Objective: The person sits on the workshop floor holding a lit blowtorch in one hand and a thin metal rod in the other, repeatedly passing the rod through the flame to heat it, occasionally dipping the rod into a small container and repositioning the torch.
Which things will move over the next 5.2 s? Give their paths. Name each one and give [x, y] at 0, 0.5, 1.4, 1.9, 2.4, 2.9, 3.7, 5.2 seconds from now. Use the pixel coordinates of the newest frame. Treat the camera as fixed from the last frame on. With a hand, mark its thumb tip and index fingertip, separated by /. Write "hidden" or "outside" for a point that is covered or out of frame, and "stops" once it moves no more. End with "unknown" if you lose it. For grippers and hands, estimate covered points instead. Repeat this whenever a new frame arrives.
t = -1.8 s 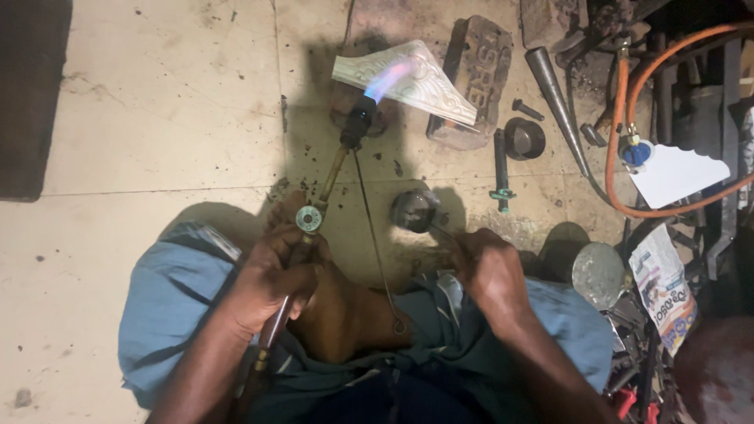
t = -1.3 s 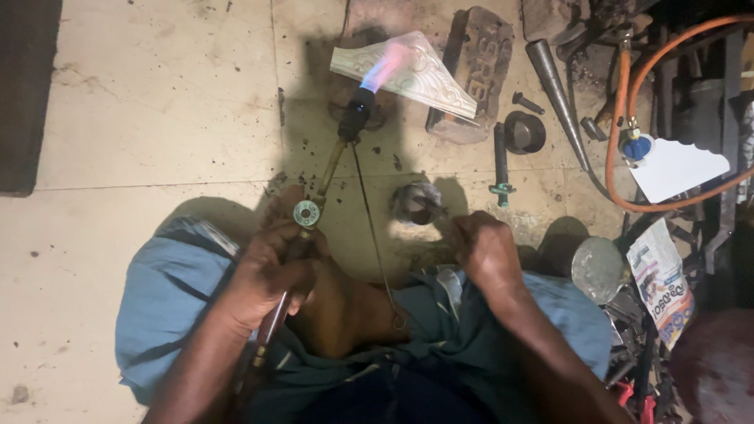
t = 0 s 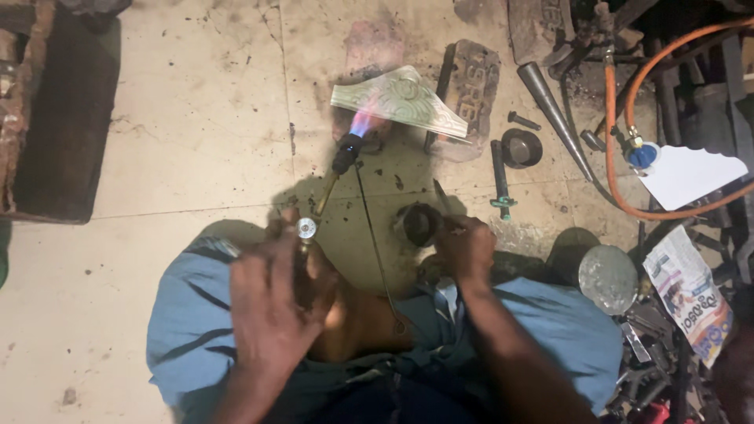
brass blowtorch: [306, 228] [292, 221] [334, 158] [334, 158] [334, 159] [337, 159] [338, 158] [325, 156]
metal tweezers: [445, 205] [461, 207] [449, 181] [443, 179] [452, 178] [449, 181] [449, 181] [457, 180]
left hand: [330, 279]/[287, 226] [298, 271]/[272, 221] [329, 198]/[318, 190] [331, 197]/[321, 186] [327, 197]/[320, 190] [329, 198]/[323, 190] [328, 197]/[325, 190] [320, 195]/[309, 193]
right hand: [444, 223]/[444, 214] [455, 226]/[454, 201] [460, 202]/[451, 197] [450, 195]/[441, 201] [455, 190]/[449, 187] [451, 194]/[443, 195] [452, 194]/[445, 193] [463, 193]/[462, 176]

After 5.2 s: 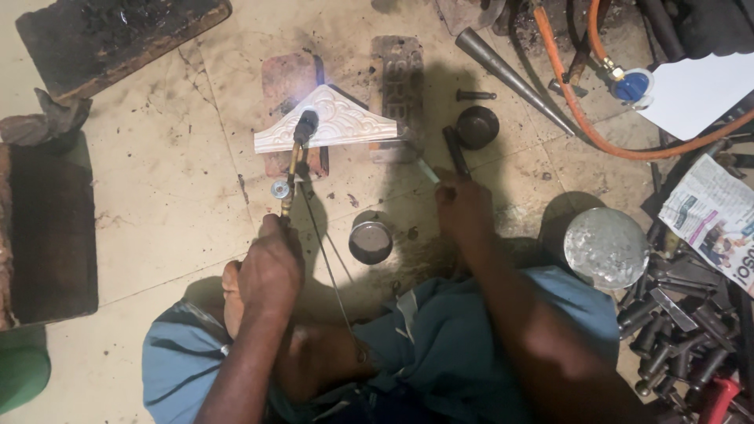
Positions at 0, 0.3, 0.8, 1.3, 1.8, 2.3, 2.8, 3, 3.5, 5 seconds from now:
brass blowtorch: [285, 194] [285, 193] [287, 195] [289, 193] [289, 194] [287, 194] [272, 195] [291, 197] [295, 197] [305, 197]
metal tweezers: [430, 174] [414, 185] [425, 176] [425, 174] [428, 172] [424, 171] [429, 167] [427, 166] [427, 169] [440, 142]
left hand: [289, 232]/[281, 233] [285, 237]/[281, 234] [293, 233]/[283, 234] [294, 233]/[285, 232] [295, 234]/[283, 232] [292, 234]/[283, 235] [280, 235]/[272, 234] [293, 237]/[286, 229] [295, 239]/[291, 233] [298, 242]/[298, 236]
right hand: [440, 187]/[436, 168] [424, 202]/[424, 189] [428, 191]/[426, 180] [431, 191]/[428, 179] [432, 182]/[429, 171] [431, 187]/[428, 176] [439, 183]/[438, 166] [434, 178]/[431, 162] [435, 186]/[432, 172] [461, 146]/[450, 133]

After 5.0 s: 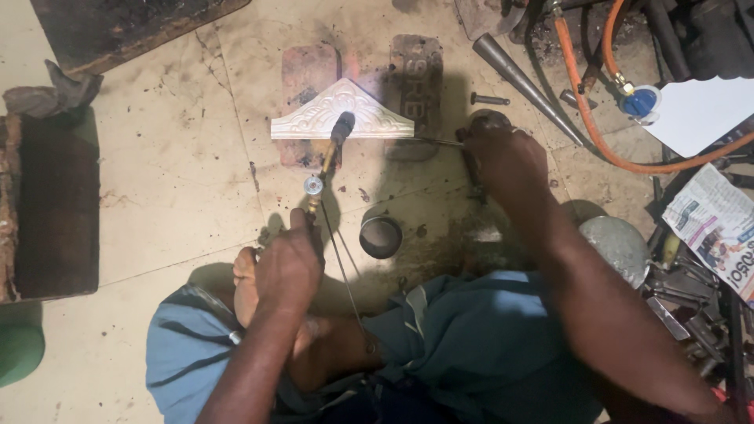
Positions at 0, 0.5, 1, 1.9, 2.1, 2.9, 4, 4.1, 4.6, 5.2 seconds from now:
brass blowtorch: [315, 188] [314, 189] [313, 189] [281, 251] [276, 249] [294, 274] [240, 271] stops
metal tweezers: [451, 144] [453, 139] [469, 144] [442, 249] [438, 246] [445, 200] hidden hidden [361, 346] [382, 325]
small round metal container of paste: [381, 236] [381, 236] [381, 236] [381, 236] [381, 236] [381, 236] [321, 305] [303, 309] [305, 321] [308, 330]
left hand: [305, 233]/[304, 228] [311, 232]/[305, 231] [311, 232]/[304, 228] [306, 308]/[306, 290] [300, 309]/[302, 282] [297, 331]/[291, 288] [333, 339]/[264, 264] [321, 335]/[237, 269] [328, 350]/[214, 278] [335, 358]/[210, 289]
right hand: [472, 149]/[462, 135] [482, 149]/[463, 138] [507, 157]/[486, 142] [453, 259]/[459, 256] [453, 261]/[456, 256] [457, 230]/[457, 217] [428, 312]/[423, 283] [432, 325]/[426, 298] [368, 375]/[367, 346] [380, 370]/[375, 348]

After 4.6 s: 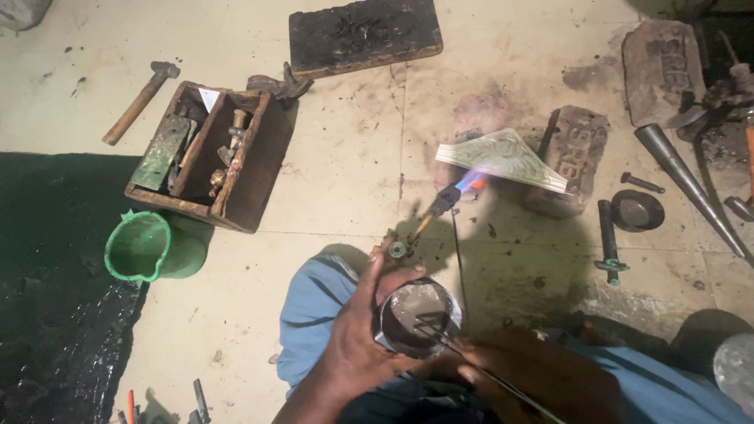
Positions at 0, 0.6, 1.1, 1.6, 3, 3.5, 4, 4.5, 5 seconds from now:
brass blowtorch: [398, 250] [398, 250] [398, 250] [398, 250] [398, 250] [398, 250] [398, 250] [398, 250] [425, 255]
metal tweezers: [471, 359] [486, 352] [477, 354] [484, 347] [607, 227] [615, 224] [579, 292] [556, 307] [582, 311]
small round metal container of paste: [419, 318] [427, 324] [431, 326] [432, 324] [378, 302] [366, 293] [363, 209] [357, 214] [357, 214]
left hand: [437, 350]/[374, 249] [444, 359]/[381, 254] [445, 359]/[384, 257] [447, 358]/[392, 254] [394, 338]/[330, 258] [385, 328]/[320, 253] [374, 233]/[355, 182] [352, 233]/[323, 189] [402, 315]/[400, 291]
right hand: [471, 389]/[478, 361] [472, 394]/[475, 370] [484, 393]/[486, 371] [510, 376]/[506, 356] [598, 223]/[600, 215] [607, 220]/[616, 214] [591, 303]/[586, 297] [556, 302]/[549, 294] [484, 301]/[493, 268]

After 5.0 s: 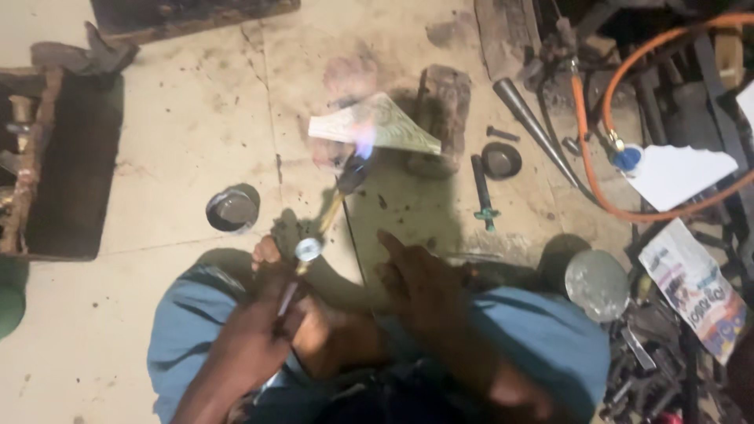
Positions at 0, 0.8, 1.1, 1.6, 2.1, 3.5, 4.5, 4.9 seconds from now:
brass blowtorch: [309, 250] [394, 230] [391, 233] [386, 243] [379, 243] stops
thin metal rod with looped end: [357, 259] [357, 259] [357, 259] [357, 259] [355, 234] [417, 220] [415, 218] [421, 219]
left hand: [306, 309]/[300, 283] [373, 290]/[371, 277] [377, 293]/[375, 274] [376, 299]/[371, 276] [373, 291]/[371, 266] [378, 295]/[371, 271] stops
right hand: [383, 276]/[386, 242] [383, 250]/[389, 231] [382, 246]/[387, 232] [423, 255]/[419, 241] [396, 276]/[392, 255] [474, 280]/[478, 260] [468, 280]/[471, 258] [469, 286]/[470, 257]

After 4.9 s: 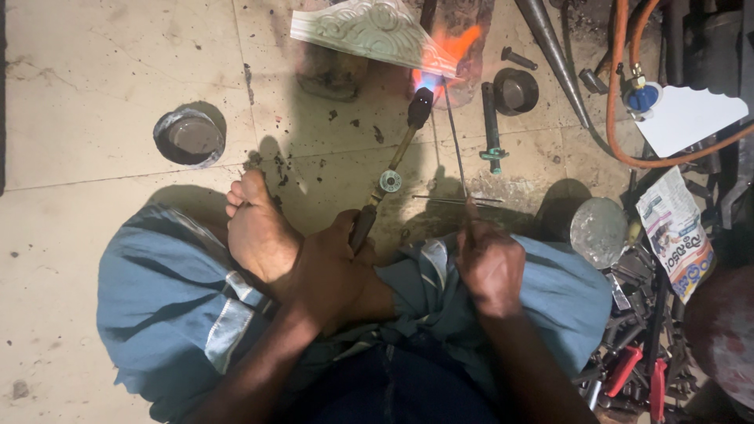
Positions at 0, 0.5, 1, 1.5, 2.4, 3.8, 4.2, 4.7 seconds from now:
right hand: [464, 229]/[468, 199] [463, 226]/[468, 198] [462, 228]/[467, 200] [466, 223]/[461, 212] [469, 223]/[473, 203] [466, 216]/[465, 228] [465, 217]/[464, 205] [464, 222]/[468, 198]

